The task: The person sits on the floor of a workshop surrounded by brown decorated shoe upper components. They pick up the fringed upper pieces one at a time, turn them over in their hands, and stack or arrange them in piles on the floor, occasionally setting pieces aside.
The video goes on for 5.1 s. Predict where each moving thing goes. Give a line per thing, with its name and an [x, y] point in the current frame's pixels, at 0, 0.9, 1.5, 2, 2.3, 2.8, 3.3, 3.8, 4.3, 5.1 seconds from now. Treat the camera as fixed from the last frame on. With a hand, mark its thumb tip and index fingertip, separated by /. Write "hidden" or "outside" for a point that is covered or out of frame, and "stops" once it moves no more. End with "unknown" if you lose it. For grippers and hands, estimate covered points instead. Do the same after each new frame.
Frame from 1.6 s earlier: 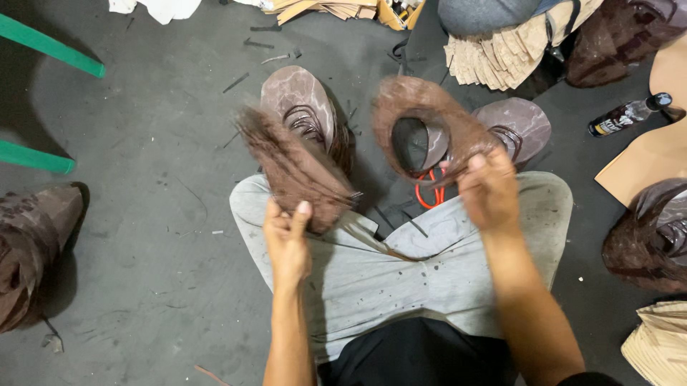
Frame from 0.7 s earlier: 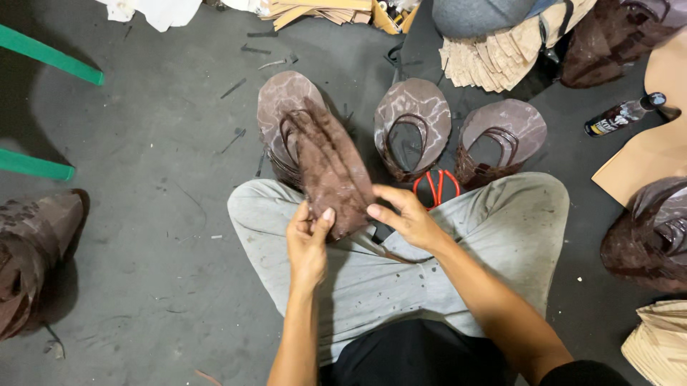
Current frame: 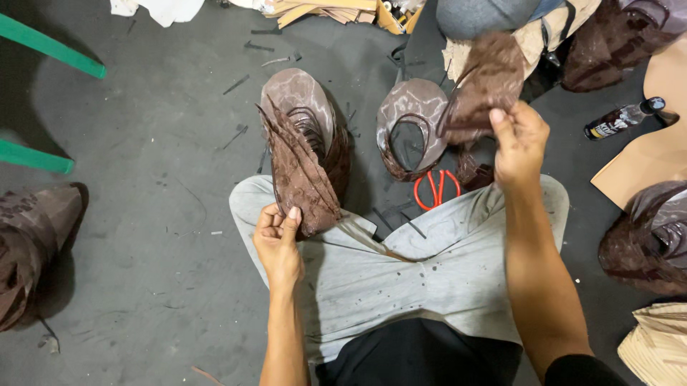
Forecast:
brown patterned shoe upper: [485, 88] [419, 111] [419, 111] [419, 111] [419, 111] [419, 111] hidden hidden hidden hidden
brown patterned shoe upper: hidden [371, 136] [580, 64] [510, 128] [507, 123] stops
brown patterned shoe upper: hidden hidden hidden hidden hidden [525, 96] [455, 79] [426, 116] stops
brown patterned shoe upper: [301, 177] [343, 174] [305, 171] [312, 167] [355, 165] [311, 120] [303, 112] [334, 89] [351, 89] [362, 69]
left hand: [294, 209]/[290, 203] [333, 200]/[331, 192] [300, 202]/[296, 188] [322, 208]/[307, 185] [337, 202]/[338, 191] [287, 173]/[283, 159] [300, 146]/[297, 131] [322, 137]/[320, 121] [339, 138]/[339, 126] [344, 145]/[337, 127]
right hand: [496, 116]/[491, 109] [386, 206]/[376, 197] [564, 88]/[556, 81] [469, 147]/[475, 142] [416, 177]/[405, 165] [544, 105]/[543, 88] [421, 125]/[415, 115] [362, 146]/[367, 112] [364, 143]/[370, 129] [354, 163]/[339, 148]

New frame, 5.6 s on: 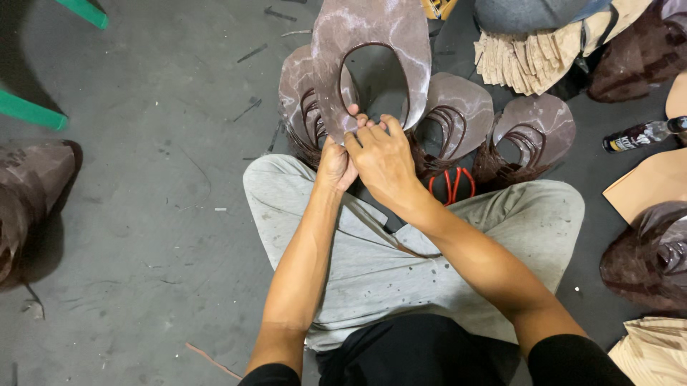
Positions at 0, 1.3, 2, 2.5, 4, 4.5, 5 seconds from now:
brown patterned shoe upper: [372, 56] [529, 78] [536, 130] stops
brown patterned shoe upper: [301, 90] [301, 90] [301, 90] [318, 90] [345, 55] [511, 50] [554, 55]
brown patterned shoe upper: hidden hidden hidden hidden hidden [321, 89] [328, 72]
left hand: [354, 125]/[355, 109] [329, 123]/[333, 110] [266, 143]/[254, 127] [279, 125]/[274, 120] [296, 102]/[303, 102] [300, 114]/[293, 102] [287, 102]/[286, 103]
right hand: [357, 149]/[350, 134] [506, 137]/[515, 150] [655, 75]/[663, 72] [492, 126]/[486, 117] [392, 67]/[398, 66] [572, 27]/[582, 32] [601, 50]/[606, 60]

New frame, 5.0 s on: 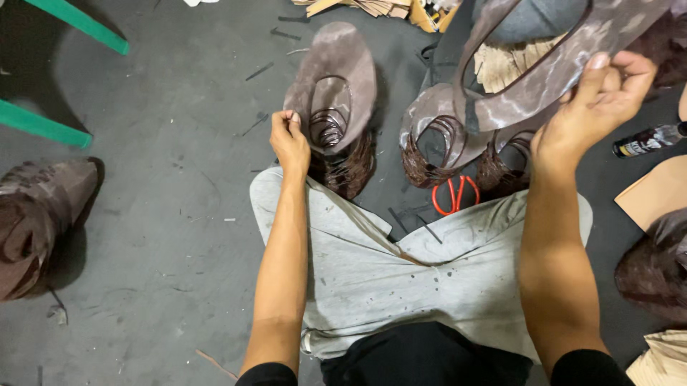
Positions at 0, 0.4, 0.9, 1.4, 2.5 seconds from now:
brown patterned shoe upper: [553, 62] [500, 54] [329, 83] [410, 78] [438, 113]
brown patterned shoe upper: [333, 86] [329, 107] [321, 101] stops
left hand: [294, 116]/[293, 117] [293, 117]/[282, 107] [273, 126]/[246, 103] [337, 132]/[319, 105] [393, 152]/[405, 163]
right hand: [600, 56]/[606, 65] [526, 61]/[541, 64] [398, 85]/[403, 74] [436, 100]/[431, 104] [401, 177]/[403, 163]

